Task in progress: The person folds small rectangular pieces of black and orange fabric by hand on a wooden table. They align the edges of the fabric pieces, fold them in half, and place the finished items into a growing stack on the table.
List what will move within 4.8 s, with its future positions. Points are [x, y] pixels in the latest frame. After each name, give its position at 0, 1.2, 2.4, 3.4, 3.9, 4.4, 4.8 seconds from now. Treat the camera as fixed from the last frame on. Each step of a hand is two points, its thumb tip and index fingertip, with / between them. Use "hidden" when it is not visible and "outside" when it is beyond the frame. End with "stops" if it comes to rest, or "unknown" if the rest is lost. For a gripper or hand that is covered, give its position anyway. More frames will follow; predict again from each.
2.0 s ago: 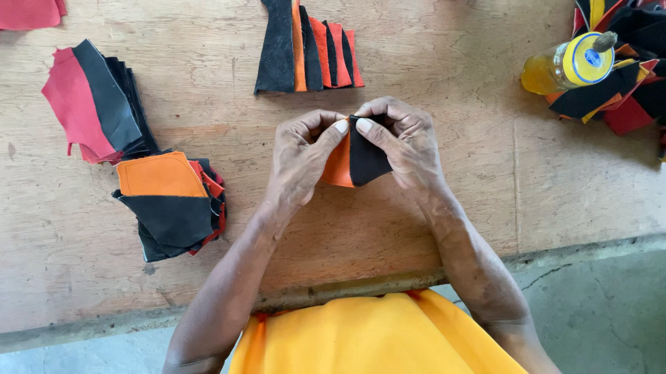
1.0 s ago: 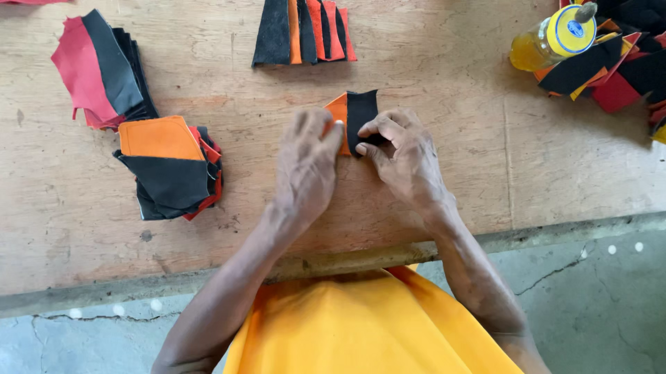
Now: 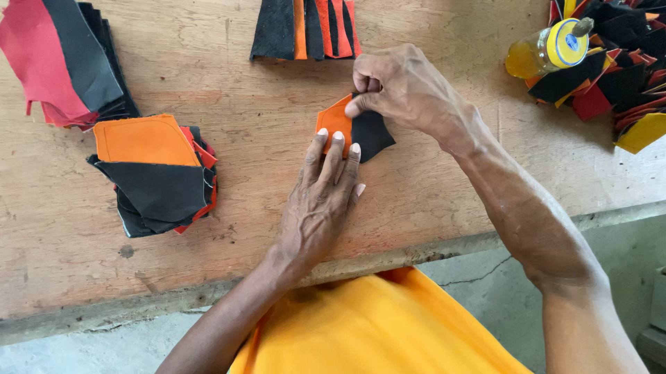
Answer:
orange and black fabric panel: [354, 128] [353, 127] [358, 126] [370, 136] [372, 144] [368, 142] [366, 142]
left hand: [359, 186]/[352, 149] [322, 160]/[336, 113] [353, 130]/[340, 101] [365, 126]/[344, 88] [355, 130]/[344, 99] [341, 125]/[335, 105] [344, 140]/[337, 113]
right hand: [346, 110]/[364, 91] [380, 159]/[342, 138] [386, 177]/[417, 134] [370, 165]/[383, 127] [375, 168]/[389, 123] [390, 151]/[397, 116] [389, 154]/[389, 123]

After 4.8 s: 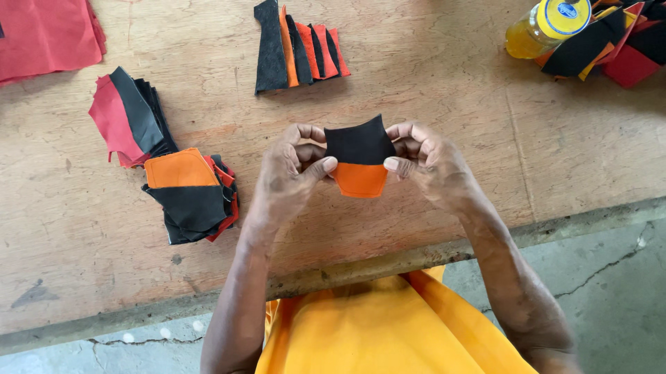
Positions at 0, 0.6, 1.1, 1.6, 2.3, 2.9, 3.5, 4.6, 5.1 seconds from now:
orange and black fabric panel: [359, 158] [361, 159] [359, 160] [364, 165] [365, 170] [347, 183] [349, 174] [357, 175] [350, 205]
left hand: [333, 159]/[325, 137] [334, 166]/[326, 137] [337, 165]/[331, 143] [322, 156]/[334, 143] [349, 186]/[347, 161] [342, 188]/[320, 140] [336, 175]/[325, 145] [335, 169]/[334, 142] [337, 212]/[325, 159]
right hand: [385, 166]/[385, 137] [387, 167]/[382, 139] [386, 169]/[380, 141] [392, 163]/[382, 141] [376, 168]/[373, 143] [361, 179]/[364, 156] [353, 176]/[356, 150] [373, 164]/[365, 154] [364, 187]/[363, 175]

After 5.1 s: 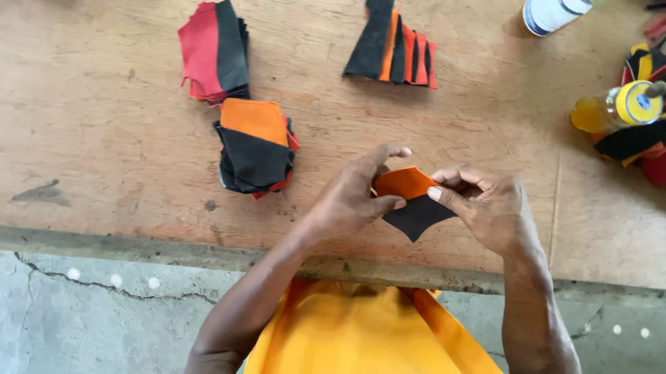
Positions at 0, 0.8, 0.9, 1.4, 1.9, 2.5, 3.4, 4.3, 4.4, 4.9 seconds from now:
orange and black fabric panel: [414, 203] [245, 132] [248, 131] [243, 127] [257, 132] [266, 147] stops
small black fabric piece: [428, 63] [428, 63] [428, 63] [428, 63] [428, 63] [434, 61] [445, 58] [551, 29] [537, 29] [406, 119]
small red-orange fabric piece: [433, 65] [433, 65] [433, 65] [433, 65] [433, 65] [433, 65] [454, 59] [575, 37] [561, 37] [417, 130]
left hand: [400, 206]/[405, 152] [367, 205]/[367, 201] [369, 204]/[369, 196] [349, 208]/[357, 198] [322, 189]/[325, 174] [352, 181]/[365, 164] [418, 89]/[432, 43] [419, 95]/[449, 39] [429, 86]/[457, 35] [406, 102]/[420, 93]
right hand: [432, 190]/[432, 179] [268, 137]/[274, 113] [272, 142]/[279, 111] [259, 126]/[251, 76] [257, 88]/[258, 86] [389, 57]/[396, 47] [437, 90]/[460, 46] [559, 67]/[573, 43] [555, 62]/[568, 41] [427, 133]/[431, 101]

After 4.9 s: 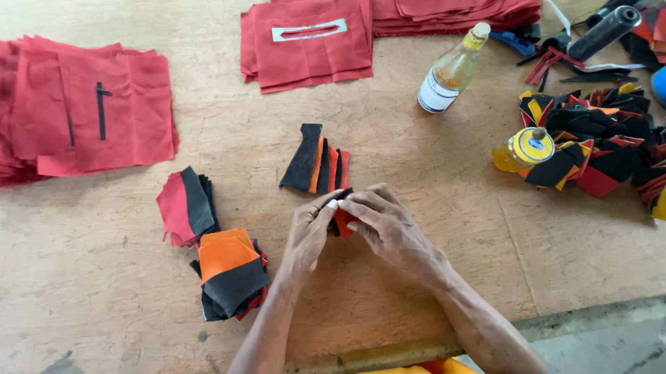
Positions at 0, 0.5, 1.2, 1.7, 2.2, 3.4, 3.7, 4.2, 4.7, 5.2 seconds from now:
small black fabric piece: [339, 211] [332, 210] [329, 224] [331, 226] [332, 228] [332, 229] [333, 230] [334, 238] stops
small red-orange fabric piece: [346, 220] [383, 287] [364, 217] [358, 223] [357, 226] [357, 226] [357, 227] stops
left hand: [333, 200]/[344, 188] [323, 205]/[326, 200] [334, 214]/[330, 200] [336, 215]/[329, 203] [339, 217]/[332, 205] [339, 217]/[333, 207] [341, 219]/[338, 210] [343, 226]/[343, 213] stops
right hand: [349, 224]/[341, 202] [381, 285]/[376, 278] [365, 208]/[364, 196] [359, 213]/[356, 203] [356, 216]/[355, 205] [356, 218]/[354, 208] [355, 218]/[353, 210] [354, 220]/[352, 214] stops

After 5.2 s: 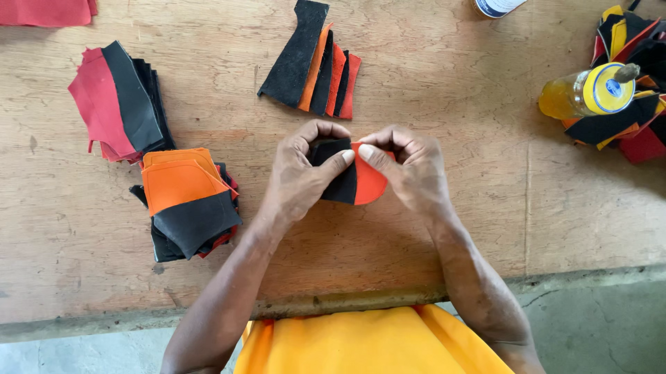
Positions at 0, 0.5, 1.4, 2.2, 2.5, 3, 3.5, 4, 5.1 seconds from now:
small black fabric piece: [334, 171] [338, 170] [382, 154] [384, 151] [384, 148] [381, 148] [383, 153] [375, 157] [373, 159]
small red-orange fabric piece: [371, 173] [374, 172] [359, 121] [340, 138] [346, 133] [346, 132] [346, 138] [339, 146] [336, 149]
left hand: [352, 156]/[346, 139] [350, 152]/[345, 131] [348, 150]/[339, 122] [356, 156]/[350, 131] [351, 151]/[345, 126] [349, 148]/[345, 127] [354, 156]/[350, 126] [346, 145]/[346, 125] [346, 146]/[340, 131]
right hand: [363, 152]/[362, 146] [367, 146]/[366, 141] [370, 152]/[378, 118] [365, 153]/[371, 133] [364, 159]/[371, 130] [362, 156]/[370, 130] [362, 158]/[368, 131] [361, 158]/[362, 141] [360, 155]/[358, 146]

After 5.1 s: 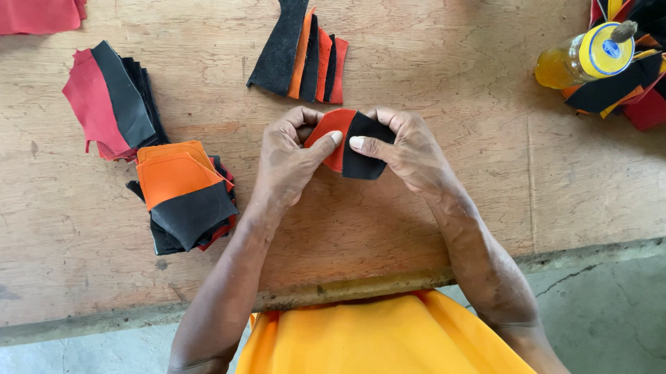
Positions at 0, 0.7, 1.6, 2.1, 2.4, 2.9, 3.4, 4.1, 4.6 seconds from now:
small black fabric piece: [367, 145] [365, 150] [366, 155] [372, 158] [374, 155] [368, 158] [371, 150] stops
small red-orange fabric piece: [330, 137] [326, 148] [331, 153] [337, 159] [337, 157] [342, 163] [333, 150] [326, 145] [331, 149]
left hand: [339, 133]/[333, 119] [338, 133]/[334, 112] [340, 134]/[336, 118] [346, 140]/[346, 125] [341, 135]/[345, 123] [344, 142]/[348, 133] [341, 138]/[341, 119] [339, 137]/[339, 112] [343, 143]/[347, 118]

